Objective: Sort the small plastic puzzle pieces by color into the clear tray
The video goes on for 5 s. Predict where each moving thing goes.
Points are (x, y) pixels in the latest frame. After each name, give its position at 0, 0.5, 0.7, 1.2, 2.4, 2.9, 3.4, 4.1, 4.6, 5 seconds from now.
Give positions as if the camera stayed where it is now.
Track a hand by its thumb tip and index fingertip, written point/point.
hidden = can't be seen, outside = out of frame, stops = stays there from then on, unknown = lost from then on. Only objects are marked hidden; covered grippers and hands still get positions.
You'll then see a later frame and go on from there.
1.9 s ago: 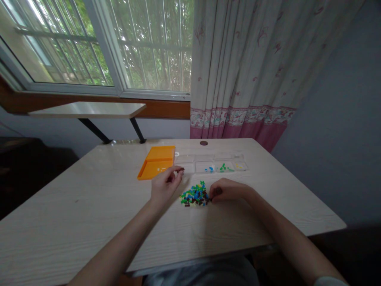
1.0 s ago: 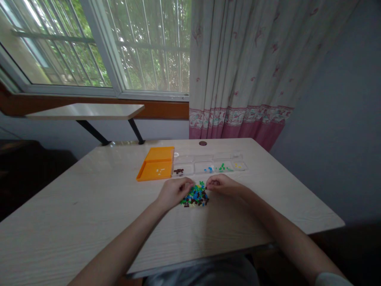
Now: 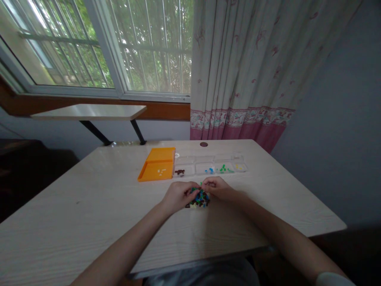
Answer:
small brown puzzle piece: (201, 189) (183, 171) (183, 171) (184, 172) hidden hidden hidden hidden hidden hidden
small blue puzzle piece: hidden hidden hidden hidden (201, 190) (200, 190) (199, 188) (216, 169) stops
left hand: (196, 191)/(199, 188) (182, 175)/(182, 173) (181, 174)/(180, 172) (182, 175)/(182, 173) (197, 193)/(199, 187) (196, 192)/(198, 188) (196, 190)/(197, 187) (187, 190)/(196, 188) (190, 190)/(193, 190) (191, 190)/(194, 189)
right hand: (202, 188)/(202, 190) (208, 186)/(207, 187) (210, 188)/(206, 186) (209, 189)/(206, 188) (203, 190)/(204, 192) (203, 189)/(202, 189) (203, 190)/(201, 186) (217, 172)/(216, 170) stops

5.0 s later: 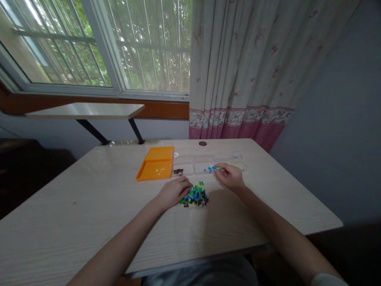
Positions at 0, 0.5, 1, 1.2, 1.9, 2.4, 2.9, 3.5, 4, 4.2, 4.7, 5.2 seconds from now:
small green puzzle piece: hidden hidden hidden hidden hidden hidden hidden hidden (197, 190) (197, 190) (198, 186) (216, 168)
left hand: (189, 189)/(193, 188) (189, 189)/(192, 191) (184, 191)/(189, 192) (183, 192)/(188, 194) (179, 193)/(187, 195) (183, 192)/(187, 192) (183, 196)/(185, 195) (187, 192)/(188, 193) (195, 192)/(194, 194) (196, 193)/(195, 194) (195, 189)/(195, 185) (188, 187)/(192, 188)
right hand: (215, 171)/(214, 167) (213, 168)/(213, 164) (205, 189)/(203, 189) (205, 192)/(202, 191) (206, 191)/(203, 192) (206, 191)/(203, 191) (206, 189)/(204, 189) (204, 190)/(202, 190) (201, 192)/(199, 191) (200, 194)/(199, 191) (202, 187)/(201, 184) (218, 171)/(217, 167)

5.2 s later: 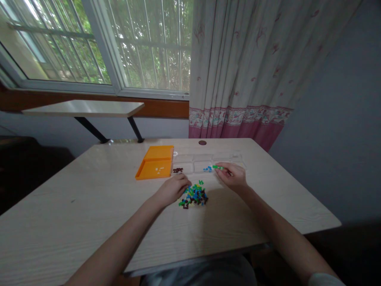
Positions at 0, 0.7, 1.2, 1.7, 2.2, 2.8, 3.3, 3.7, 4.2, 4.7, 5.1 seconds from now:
small blue puzzle piece: hidden hidden hidden (194, 184) (196, 187) (201, 178) (214, 167) (214, 168) (214, 168) (212, 167) hidden
left hand: (187, 186)/(192, 187) (188, 189)/(190, 189) (187, 188)/(189, 190) (192, 185)/(191, 185) (196, 188)/(196, 187) (188, 182)/(188, 184) (177, 190)/(179, 193) (177, 190)/(179, 193) (179, 193)/(180, 194) (179, 192)/(179, 194) (181, 190)/(182, 193)
right hand: (217, 170)/(217, 166) (218, 170)/(218, 167) (226, 164)/(225, 162) (208, 178)/(206, 178) (200, 188)/(199, 188) (204, 180)/(203, 179) (217, 169)/(216, 168) (216, 170)/(215, 169) (216, 170)/(215, 169) (215, 169)/(214, 168) (214, 167)/(214, 168)

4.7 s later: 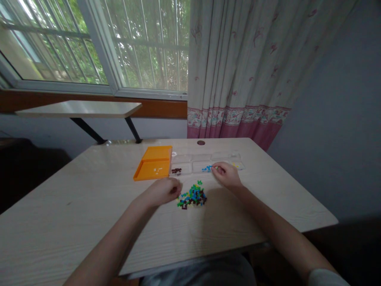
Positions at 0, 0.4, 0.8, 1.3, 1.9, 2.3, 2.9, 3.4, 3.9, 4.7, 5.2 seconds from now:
small white puzzle piece: hidden hidden (194, 186) (195, 185) (195, 186) (185, 174) (180, 170) (180, 171) hidden hidden hidden
left hand: (177, 192)/(178, 195) (180, 191)/(181, 194) (191, 186)/(192, 186) (192, 189)/(194, 189) (192, 187)/(194, 188) (183, 177)/(184, 177) (178, 173)/(178, 173) (177, 174)/(178, 173) (160, 170)/(158, 170) (190, 191)/(193, 192) (195, 194)/(196, 194)
right hand: (214, 169)/(213, 168) (213, 167)/(212, 167) (197, 189)/(195, 188) (196, 188)/(194, 190) (196, 187)/(195, 188) (201, 188)/(200, 189) (208, 203)/(202, 200) (208, 203)/(203, 200) (208, 203)/(205, 200) (208, 197)/(204, 197) (202, 193)/(201, 192)

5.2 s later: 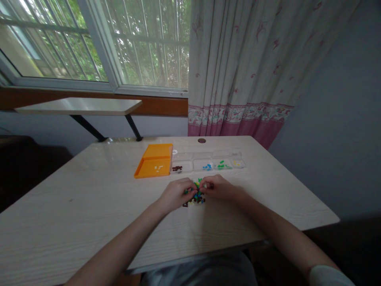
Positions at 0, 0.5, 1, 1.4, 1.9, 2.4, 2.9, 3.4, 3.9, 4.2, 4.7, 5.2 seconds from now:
small brown puzzle piece: (198, 188) (192, 183) (183, 170) (182, 168) (182, 167) (179, 168) hidden hidden hidden hidden hidden hidden
small blue puzzle piece: hidden hidden hidden hidden hidden hidden hidden (198, 188) (197, 185) (197, 185) (204, 176) (214, 165)
left hand: (195, 192)/(196, 192) (188, 185)/(190, 185) (180, 174)/(181, 171) (178, 173)/(179, 171) (178, 172)/(179, 170) (174, 170)/(173, 170) (184, 177)/(185, 175) (195, 190)/(198, 187) (194, 187)/(196, 184) (194, 187)/(196, 185) (184, 182)/(184, 182) (172, 195)/(171, 196)
right hand: (202, 190)/(202, 190) (204, 193)/(202, 192) (210, 190)/(207, 189) (211, 190)/(208, 191) (209, 192)/(208, 191) (210, 190)/(208, 192) (204, 183)/(205, 186) (199, 186)/(201, 190) (200, 188)/(199, 185) (199, 189)/(199, 184) (205, 179)/(205, 175) (215, 169)/(215, 166)

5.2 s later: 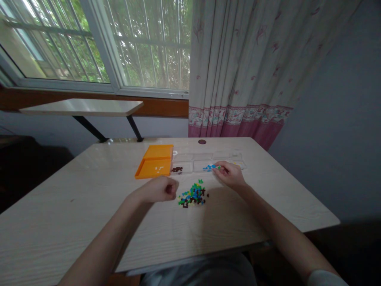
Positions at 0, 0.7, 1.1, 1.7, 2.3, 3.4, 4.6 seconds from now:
small white puzzle piece: hidden (179, 196) (180, 195) (190, 182) (196, 186) (182, 170) (181, 169)
left hand: (172, 196)/(171, 197) (175, 199)/(177, 198) (174, 199)/(176, 198) (189, 182)/(188, 187) (194, 187)/(195, 188) (181, 174)/(181, 172) (178, 173)/(178, 171)
right hand: (215, 170)/(215, 167) (216, 168)/(216, 165) (214, 168)/(213, 166) (209, 175)/(207, 174) (199, 187)/(197, 186) (208, 183)/(203, 179) (207, 186)/(204, 185)

